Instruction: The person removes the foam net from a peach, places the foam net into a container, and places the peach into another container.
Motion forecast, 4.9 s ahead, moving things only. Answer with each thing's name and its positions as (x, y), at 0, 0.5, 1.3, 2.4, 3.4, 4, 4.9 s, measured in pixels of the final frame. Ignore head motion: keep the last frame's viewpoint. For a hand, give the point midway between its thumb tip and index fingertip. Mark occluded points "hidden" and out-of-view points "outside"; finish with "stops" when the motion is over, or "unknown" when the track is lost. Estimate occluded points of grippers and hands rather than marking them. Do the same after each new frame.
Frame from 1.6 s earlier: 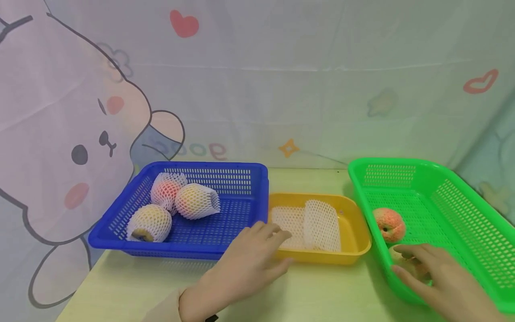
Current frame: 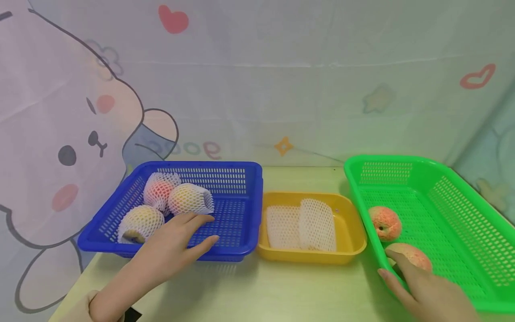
left hand: (218, 225) (209, 223) (199, 206) (194, 193) (194, 196) (193, 197) (189, 198)

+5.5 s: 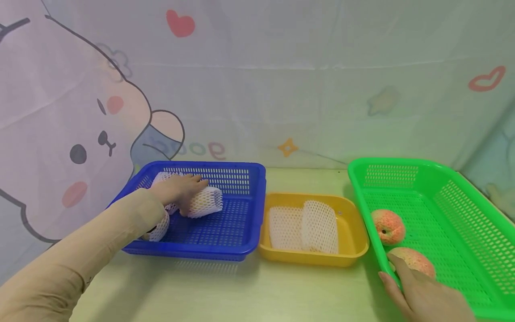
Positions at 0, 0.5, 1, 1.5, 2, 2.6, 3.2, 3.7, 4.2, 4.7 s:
yellow peach with red blush: (196, 200) (198, 200) (199, 196) (199, 193) (202, 195) (206, 190) (210, 185) (217, 185) (225, 186) (227, 192)
white foam net sleeve: (202, 201) (204, 200) (205, 196) (205, 192) (208, 194) (212, 190) (215, 183) (222, 183) (229, 184) (232, 190)
left hand: (199, 196) (201, 193) (201, 192) (201, 190) (203, 193) (204, 190) (206, 186) (213, 185) (220, 185) (222, 191)

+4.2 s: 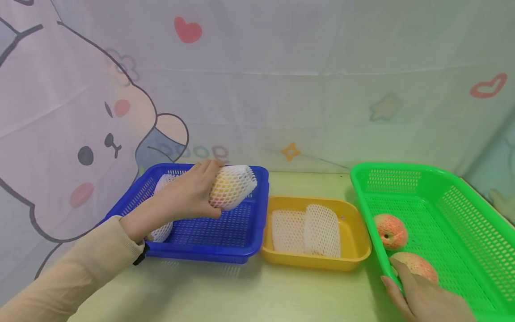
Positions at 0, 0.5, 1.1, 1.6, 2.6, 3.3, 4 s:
yellow peach with red blush: (229, 189) (230, 195) (235, 199) (239, 200) (249, 201) (254, 205) (261, 209)
white foam net sleeve: (233, 187) (235, 193) (240, 198) (244, 198) (254, 198) (260, 203) (267, 207)
left hand: (224, 188) (226, 193) (233, 197) (238, 197) (245, 198) (252, 203) (257, 206)
right hand: (376, 262) (377, 262) (376, 261) (376, 261) (377, 262) (373, 260) (362, 245)

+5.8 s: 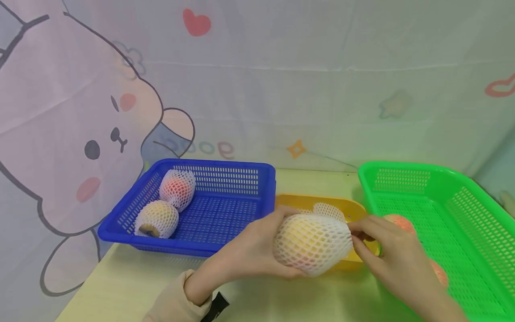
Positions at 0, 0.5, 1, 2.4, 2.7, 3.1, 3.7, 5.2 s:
yellow peach with red blush: (303, 242) (302, 242) (303, 246) (308, 242) (309, 243) (311, 246) (320, 244) (329, 245)
white foam net sleeve: (311, 242) (311, 242) (313, 246) (315, 245) (316, 248) (317, 251) (320, 248) (320, 244)
right hand: (341, 233) (339, 239) (337, 236) (316, 243) (316, 249) (317, 250) (324, 249) (332, 246)

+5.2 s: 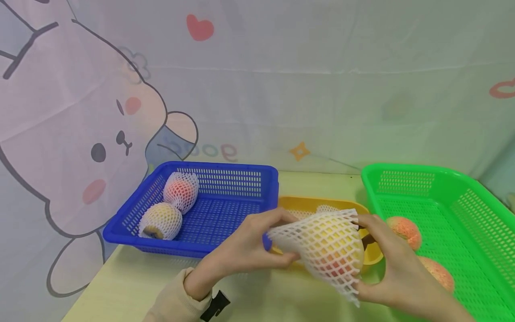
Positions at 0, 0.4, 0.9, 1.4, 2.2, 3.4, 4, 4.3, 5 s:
yellow peach with red blush: (332, 248) (334, 244) (335, 243) (340, 239) (355, 232) (370, 224) (387, 215) (393, 216) (416, 219)
white foam net sleeve: (323, 247) (322, 244) (322, 241) (323, 237) (316, 229) (309, 220) (311, 214) (318, 216) (338, 216)
left hand: (295, 238) (295, 235) (294, 233) (291, 230) (284, 224) (278, 212) (284, 214) (293, 219) (314, 223)
right hand: (336, 249) (337, 244) (337, 242) (343, 237) (349, 228) (364, 225) (381, 213) (387, 214) (406, 218)

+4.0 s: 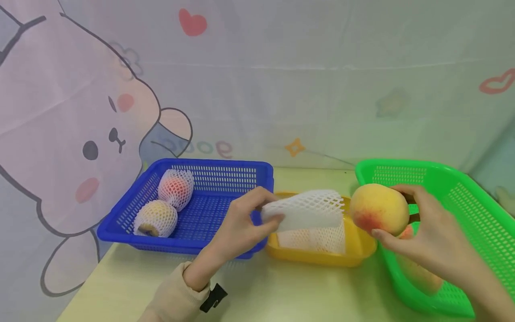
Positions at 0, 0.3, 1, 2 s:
yellow peach with red blush: (379, 210) (385, 211) (407, 214) (434, 240)
white foam net sleeve: (305, 210) (311, 212) (331, 211) (348, 209)
left hand: (279, 211) (287, 215) (308, 219) (333, 212)
right hand: (373, 209) (379, 209) (397, 213) (420, 232)

